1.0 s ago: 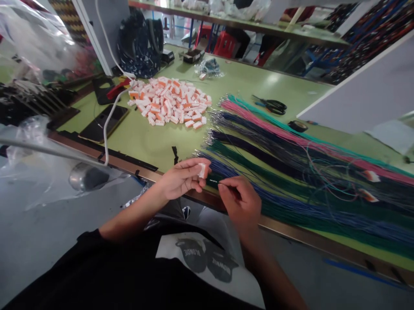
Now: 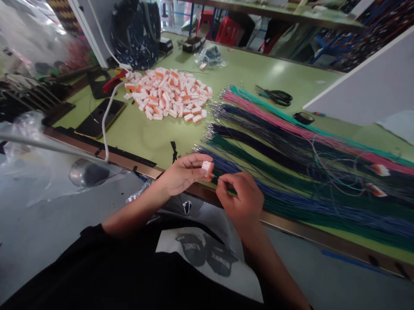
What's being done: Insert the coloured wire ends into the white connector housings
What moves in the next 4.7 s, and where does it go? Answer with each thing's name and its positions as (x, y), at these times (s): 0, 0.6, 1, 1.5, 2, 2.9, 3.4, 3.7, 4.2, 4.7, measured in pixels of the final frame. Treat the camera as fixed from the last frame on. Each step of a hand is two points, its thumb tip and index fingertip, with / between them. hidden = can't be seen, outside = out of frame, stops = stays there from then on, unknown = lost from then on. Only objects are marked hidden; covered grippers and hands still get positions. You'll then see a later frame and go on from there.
white and orange connector housing: (207, 167) (208, 171) (211, 175) (210, 181) (211, 172) (209, 170) (209, 170) (210, 171) (212, 175) (210, 171)
dark green wire: (217, 177) (217, 180) (216, 181) (230, 196) (231, 189) hidden hidden hidden (222, 188) (232, 188)
blue wire: hidden hidden hidden (237, 172) (288, 166) (218, 178) (218, 179) (215, 176) hidden hidden
left hand: (209, 172)/(211, 160) (212, 176)/(211, 164) (214, 180)/(213, 169) (214, 189)/(212, 181) (212, 177)/(212, 167) (212, 174)/(211, 165) (213, 175)/(212, 165) (214, 175)/(212, 164) (216, 179)/(214, 168) (213, 175)/(212, 164)
right hand: (223, 179)/(218, 182) (221, 179)/(218, 186) (220, 182)/(218, 188) (241, 177)/(234, 180) (293, 169)/(289, 163) (224, 180)/(221, 185) (223, 180)/(219, 184) (219, 178)/(217, 183) (227, 173)/(222, 178) (280, 152)/(277, 151)

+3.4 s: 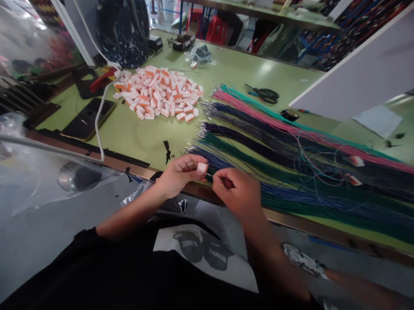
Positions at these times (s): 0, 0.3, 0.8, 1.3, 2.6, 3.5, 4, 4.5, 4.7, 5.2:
dark green wire: hidden hidden (215, 185) (225, 184) (212, 185) (218, 202) (225, 210) (225, 202) (227, 202) (223, 197)
dark green wire: hidden hidden hidden (268, 144) (211, 175) (210, 177) hidden hidden hidden hidden
black wire: hidden hidden hidden hidden hidden hidden hidden (253, 145) (353, 100) (218, 169)
left hand: (206, 172)/(205, 163) (207, 172)/(205, 162) (209, 176)/(207, 166) (206, 172)/(205, 162) (206, 173)/(205, 165) (209, 178)/(207, 167) (209, 178)/(208, 171) (208, 174)/(206, 164) stops
right hand: (216, 177)/(212, 181) (212, 175)/(210, 180) (219, 170)/(215, 174) (268, 148)/(266, 146) (216, 176)/(214, 182) (213, 178)/(211, 185) (254, 143)/(250, 148) (257, 145)/(256, 148) (269, 146)/(260, 151) (218, 170)/(210, 170)

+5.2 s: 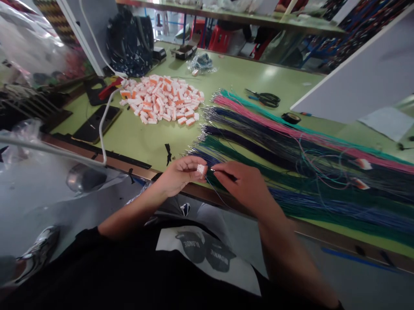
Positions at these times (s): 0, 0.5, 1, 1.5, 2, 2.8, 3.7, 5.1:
dark green wire: (221, 198) (219, 199) (219, 200) (219, 201) (222, 206) (223, 203) stops
grey wire: hidden hidden hidden hidden hidden (242, 134) (213, 171) (214, 176)
left hand: (203, 174)/(204, 165) (203, 174)/(204, 164) (205, 173)/(204, 164) (209, 179)/(207, 169) (209, 179)/(208, 172) (210, 176)/(207, 168) stops
right hand: (216, 172)/(209, 171) (218, 174)/(214, 180) (216, 173)/(214, 181) (212, 177)/(209, 182) (261, 138)/(257, 141) (247, 137)/(240, 137) (220, 171)/(215, 175) (222, 175)/(223, 184)

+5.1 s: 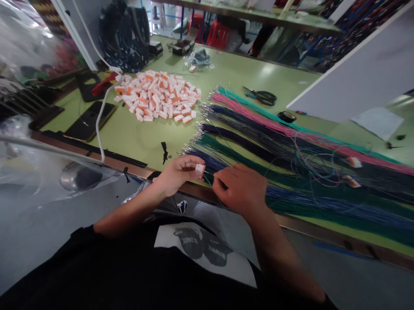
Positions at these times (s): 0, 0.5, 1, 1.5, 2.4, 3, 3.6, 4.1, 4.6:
white and orange connector housing: (200, 170) (201, 171) (201, 172) (202, 173) (202, 171) (209, 162) stops
dark green wire: (218, 200) (218, 200) (219, 203) (219, 203) (219, 199) (230, 196) stops
navy blue wire: hidden hidden hidden hidden (232, 138) (219, 159) stops
left hand: (204, 174)/(203, 164) (205, 175)/(204, 165) (206, 177)/(205, 167) (207, 178)/(204, 170) (207, 176)/(205, 166) (213, 165)/(211, 156) stops
right hand: (218, 174)/(219, 183) (212, 173)/(208, 179) (260, 134)/(254, 138) (262, 135)/(257, 135) (239, 141)/(230, 140) (227, 159)/(223, 163) (225, 161)/(225, 167) (223, 160)/(224, 165) (222, 159)/(223, 164)

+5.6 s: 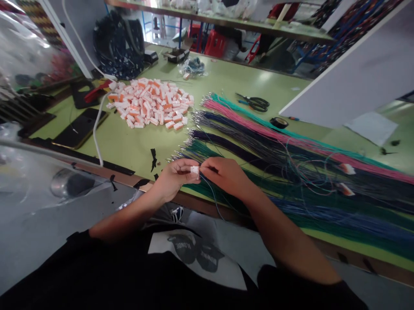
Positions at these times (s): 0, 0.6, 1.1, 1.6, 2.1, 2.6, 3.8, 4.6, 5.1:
pink wire: hidden hidden hidden hidden hidden (229, 121) (261, 154) (261, 157) (262, 158)
right hand: (201, 169)/(201, 176) (244, 133)/(240, 137) (273, 115)/(267, 116) (254, 122)/(248, 126) (250, 124)/(245, 126) (233, 122)/(229, 125) (212, 166)/(210, 173) (212, 169)/(210, 175) (208, 168)/(208, 174)

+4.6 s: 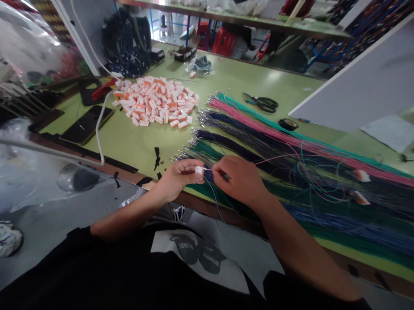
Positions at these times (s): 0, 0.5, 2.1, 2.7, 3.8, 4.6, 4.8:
white and orange connector housing: (199, 172) (200, 173) (202, 175) (213, 174) (210, 164) stops
pink wire: (268, 159) (270, 161) (263, 157) (294, 160) (287, 160) stops
teal wire: hidden hidden (277, 102) (296, 151) (290, 158) stops
left hand: (206, 176)/(202, 167) (206, 176)/(205, 168) (209, 179)/(206, 169) (218, 180)/(217, 166) (215, 168)/(211, 158) stops
right hand: (216, 170)/(214, 176) (213, 169)/(212, 175) (269, 107)/(262, 110) (227, 154)/(219, 153) (226, 161)/(223, 169) (220, 163)/(219, 168) (218, 164)/(217, 172)

